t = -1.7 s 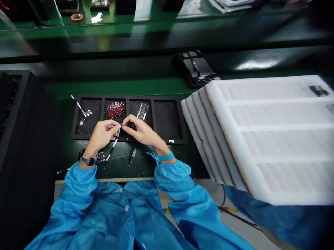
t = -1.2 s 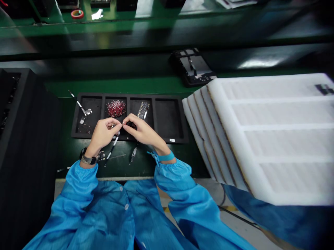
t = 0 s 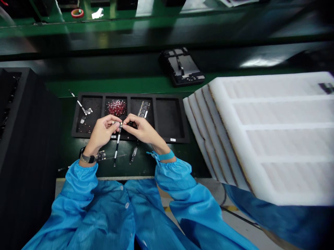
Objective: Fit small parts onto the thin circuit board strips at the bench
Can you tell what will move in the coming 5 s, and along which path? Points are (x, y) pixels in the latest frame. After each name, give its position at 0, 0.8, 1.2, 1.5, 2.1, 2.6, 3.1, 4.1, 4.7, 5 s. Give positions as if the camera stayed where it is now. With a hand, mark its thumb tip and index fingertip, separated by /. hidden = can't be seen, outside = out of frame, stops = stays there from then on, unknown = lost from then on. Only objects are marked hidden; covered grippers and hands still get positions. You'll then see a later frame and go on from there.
thin circuit board strip with flex cable: (118, 140) (118, 142) (120, 141) (121, 139) (120, 136) (121, 136) (120, 131) (75, 118) (106, 107) (109, 108)
left hand: (123, 124)/(122, 122) (125, 126)/(122, 125) (126, 126)/(123, 124) (122, 123)/(120, 121) (121, 120)/(118, 119) (121, 121)/(119, 118) (116, 119)/(115, 115) (71, 121)/(66, 115) (108, 115)/(103, 111) (111, 115)/(105, 113)
right hand: (121, 126)/(123, 127) (121, 128)/(123, 129) (121, 128)/(123, 128) (122, 124)/(122, 124) (120, 120)/(122, 120) (124, 117)/(127, 119) (132, 108)/(133, 111) (116, 113)/(116, 114) (113, 118)/(112, 119) (113, 119)/(114, 120)

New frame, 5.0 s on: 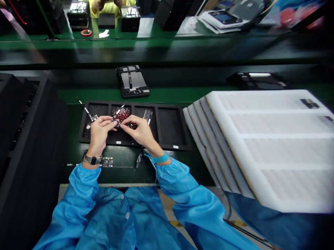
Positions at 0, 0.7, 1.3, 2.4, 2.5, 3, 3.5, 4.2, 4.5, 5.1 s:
thin circuit board strip with flex cable: (118, 115) (114, 115) (117, 118) (119, 75) (116, 76) (110, 81) (100, 87) stops
thin circuit board strip with flex cable: (110, 162) (110, 162) (110, 162) (110, 162) (110, 162) (110, 162) (110, 162) (108, 164) (104, 155) (120, 142)
small black rectangular part: hidden hidden hidden (156, 121) (154, 121) (151, 122) (143, 129) hidden hidden hidden
left hand: (119, 122)/(112, 119) (120, 123)/(112, 122) (121, 126)/(113, 124) (113, 88)/(114, 84) (113, 90)/(113, 85) (100, 90)/(103, 87) (108, 162)/(110, 153) (109, 164)/(112, 165) (111, 153)/(111, 149) (130, 126)/(123, 122)
right hand: (120, 125)/(121, 127) (121, 125)/(121, 126) (120, 128)/(121, 129) (161, 103)/(146, 111) (158, 107)/(146, 111) (152, 114)/(144, 112) (140, 125)/(138, 123) (132, 126)/(134, 129) (131, 129)/(131, 133) (130, 130)/(130, 134)

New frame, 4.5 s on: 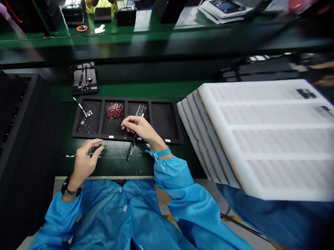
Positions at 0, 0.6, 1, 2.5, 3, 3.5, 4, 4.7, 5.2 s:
thin circuit board strip with flex cable: (95, 149) (111, 135) (119, 136) (117, 138) (115, 136) (98, 113) (84, 103) (80, 101) (92, 105)
left hand: (102, 147)/(103, 143) (119, 120)/(114, 117) (121, 121)/(114, 120) (122, 123)/(115, 122) (117, 121)/(111, 121) (89, 111)/(87, 105) (80, 108)/(75, 107) (74, 106)/(70, 105) (96, 111)/(92, 109)
right hand: (121, 123)/(123, 127) (120, 124)/(121, 129) (121, 123)/(121, 126) (118, 125)/(121, 128) (116, 122)/(122, 126) (113, 112)/(111, 108) (110, 104)/(110, 106) (111, 107)/(112, 108) (106, 115)/(108, 119)

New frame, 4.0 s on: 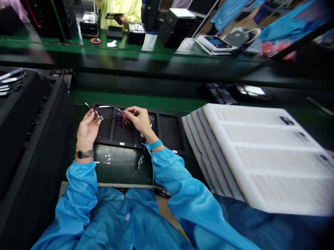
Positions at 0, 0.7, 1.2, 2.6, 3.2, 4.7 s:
thin circuit board strip with flex cable: (103, 108) (98, 107) (110, 111) (123, 121) (122, 120) (179, 92)
left hand: (96, 112)/(92, 111) (91, 109)/(89, 108) (114, 117)/(108, 114) (127, 127)/(120, 125) (123, 125)/(119, 122) (147, 102)/(146, 98)
right hand: (124, 111)/(124, 113) (127, 114)/(125, 116) (122, 122)/(122, 125) (125, 130)/(125, 133) (130, 130)/(128, 128) (183, 119)/(178, 119)

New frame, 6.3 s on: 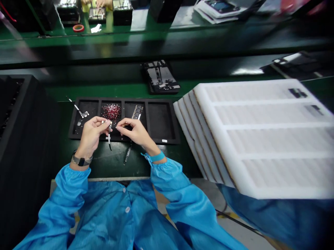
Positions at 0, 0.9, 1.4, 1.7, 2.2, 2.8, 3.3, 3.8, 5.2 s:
thin circuit board strip with flex cable: (109, 138) (111, 141) (111, 143) (105, 143) (102, 135) (94, 112) (109, 114) (110, 117) (109, 113)
left hand: (113, 123)/(106, 122) (120, 127)/(113, 126) (120, 129)/(116, 126) (115, 128)/(111, 127) (103, 120)/(103, 119) (86, 114)/(82, 111) (102, 119)/(100, 113) (110, 121)/(106, 120) (102, 118)/(99, 114)
right hand: (115, 127)/(117, 129) (115, 131)/(116, 132) (119, 128)/(120, 128) (121, 111)/(120, 108) (120, 116)/(120, 116) (125, 114)/(124, 111) (116, 120)/(116, 123) (111, 128)/(111, 130) (126, 114)/(123, 111)

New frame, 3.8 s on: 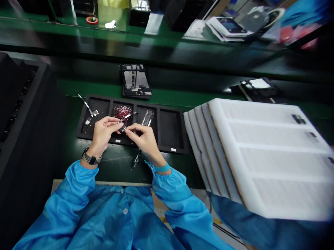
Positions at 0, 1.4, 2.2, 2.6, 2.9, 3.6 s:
thin circuit board strip with flex cable: (125, 119) (124, 115) (100, 124) (100, 148) (115, 142) (116, 132)
left hand: (125, 124)/(119, 122) (119, 120)/(114, 115) (100, 122)/(92, 114) (102, 133)/(94, 130) (113, 131)/(109, 128) (111, 124)/(111, 121)
right hand: (124, 130)/(123, 133) (142, 119)/(138, 114) (172, 111)/(166, 110) (169, 113)/(164, 112) (168, 114)/(163, 113) (167, 113)/(161, 116)

